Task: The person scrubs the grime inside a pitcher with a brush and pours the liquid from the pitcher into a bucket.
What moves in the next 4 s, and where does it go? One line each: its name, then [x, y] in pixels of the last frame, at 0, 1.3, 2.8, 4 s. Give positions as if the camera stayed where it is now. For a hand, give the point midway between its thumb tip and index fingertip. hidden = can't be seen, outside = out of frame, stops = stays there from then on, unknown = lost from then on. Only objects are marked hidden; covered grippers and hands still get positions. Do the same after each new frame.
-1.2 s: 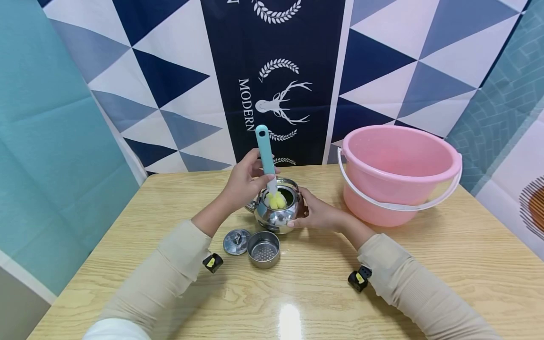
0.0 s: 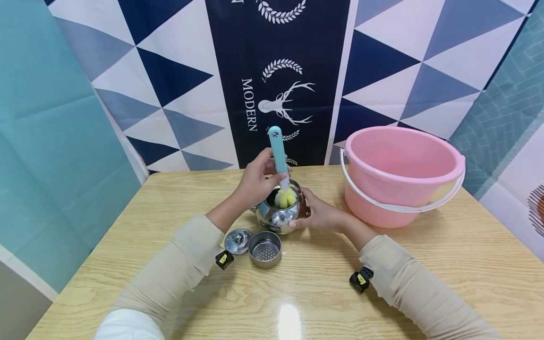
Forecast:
teal-handled brush with yellow sponge head: [281, 167] [268, 164] [276, 170] [277, 161]
left hand: [294, 165] [281, 160] [290, 171] [289, 156]

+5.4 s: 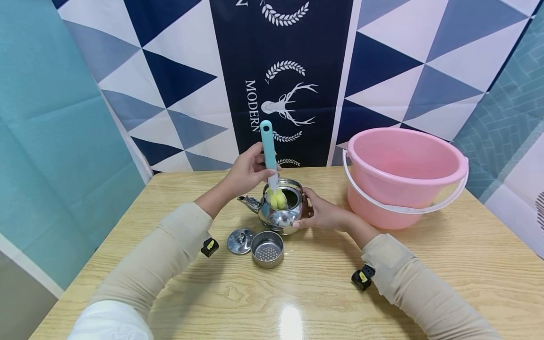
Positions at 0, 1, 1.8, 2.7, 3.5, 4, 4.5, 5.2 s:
teal-handled brush with yellow sponge head: [271, 163] [283, 163] [275, 164] [275, 162] [282, 162] [278, 164] [276, 165] [284, 167]
left hand: [284, 162] [296, 159] [288, 163] [289, 157] [296, 159] [292, 163] [291, 164] [298, 163]

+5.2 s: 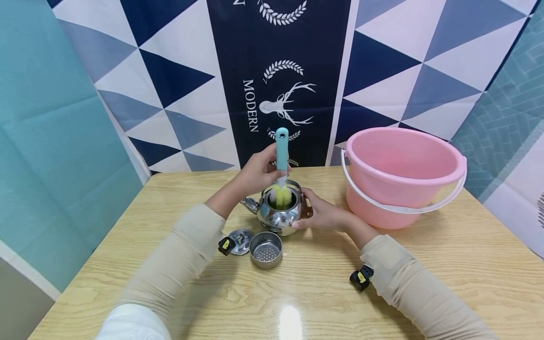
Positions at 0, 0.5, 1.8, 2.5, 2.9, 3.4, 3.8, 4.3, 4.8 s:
teal-handled brush with yellow sponge head: [282, 167] [282, 167] [278, 169] [285, 171] [281, 168] [270, 168] [266, 167] [275, 166] [281, 167]
left hand: [296, 163] [296, 163] [292, 168] [299, 168] [296, 168] [285, 168] [280, 165] [289, 162] [295, 163]

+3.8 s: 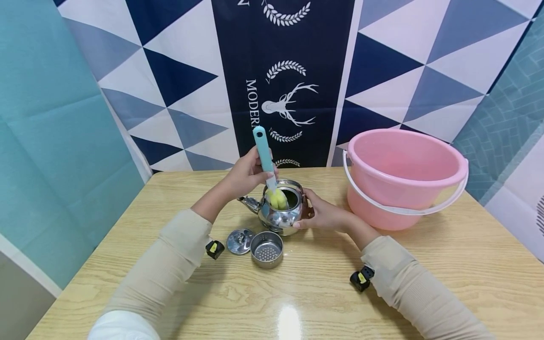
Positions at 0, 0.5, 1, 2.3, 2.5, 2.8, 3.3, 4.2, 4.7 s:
teal-handled brush with yellow sponge head: [269, 167] [277, 166] [284, 167] [271, 169] [271, 168] [273, 166] [280, 164] [279, 158] [282, 154]
left hand: [282, 165] [291, 162] [297, 163] [286, 168] [285, 166] [287, 163] [294, 161] [293, 153] [296, 149]

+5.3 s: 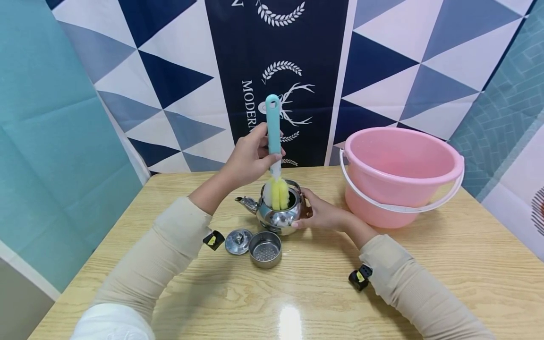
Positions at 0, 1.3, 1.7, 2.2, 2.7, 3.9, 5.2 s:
teal-handled brush with yellow sponge head: [275, 152] [229, 168] [214, 162] [180, 164] [173, 174] [212, 232] [212, 241]
left hand: [290, 145] [232, 156] [212, 151] [183, 155] [186, 171] [222, 234] [231, 225]

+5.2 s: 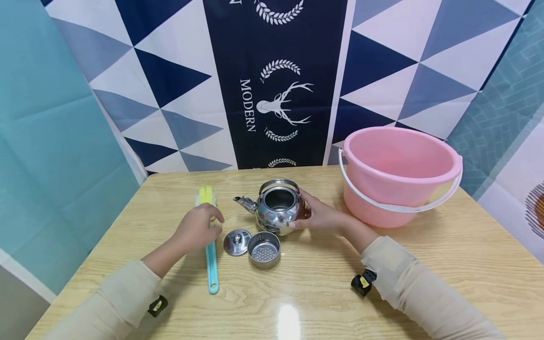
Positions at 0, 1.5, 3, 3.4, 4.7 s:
stainless steel teapot pitcher: [278, 209] [280, 208] [288, 182] [301, 161] [368, 116]
left hand: [229, 225] [259, 200] [269, 170] [279, 149] [344, 105]
right hand: [299, 204] [306, 193] [317, 165] [331, 144] [403, 107]

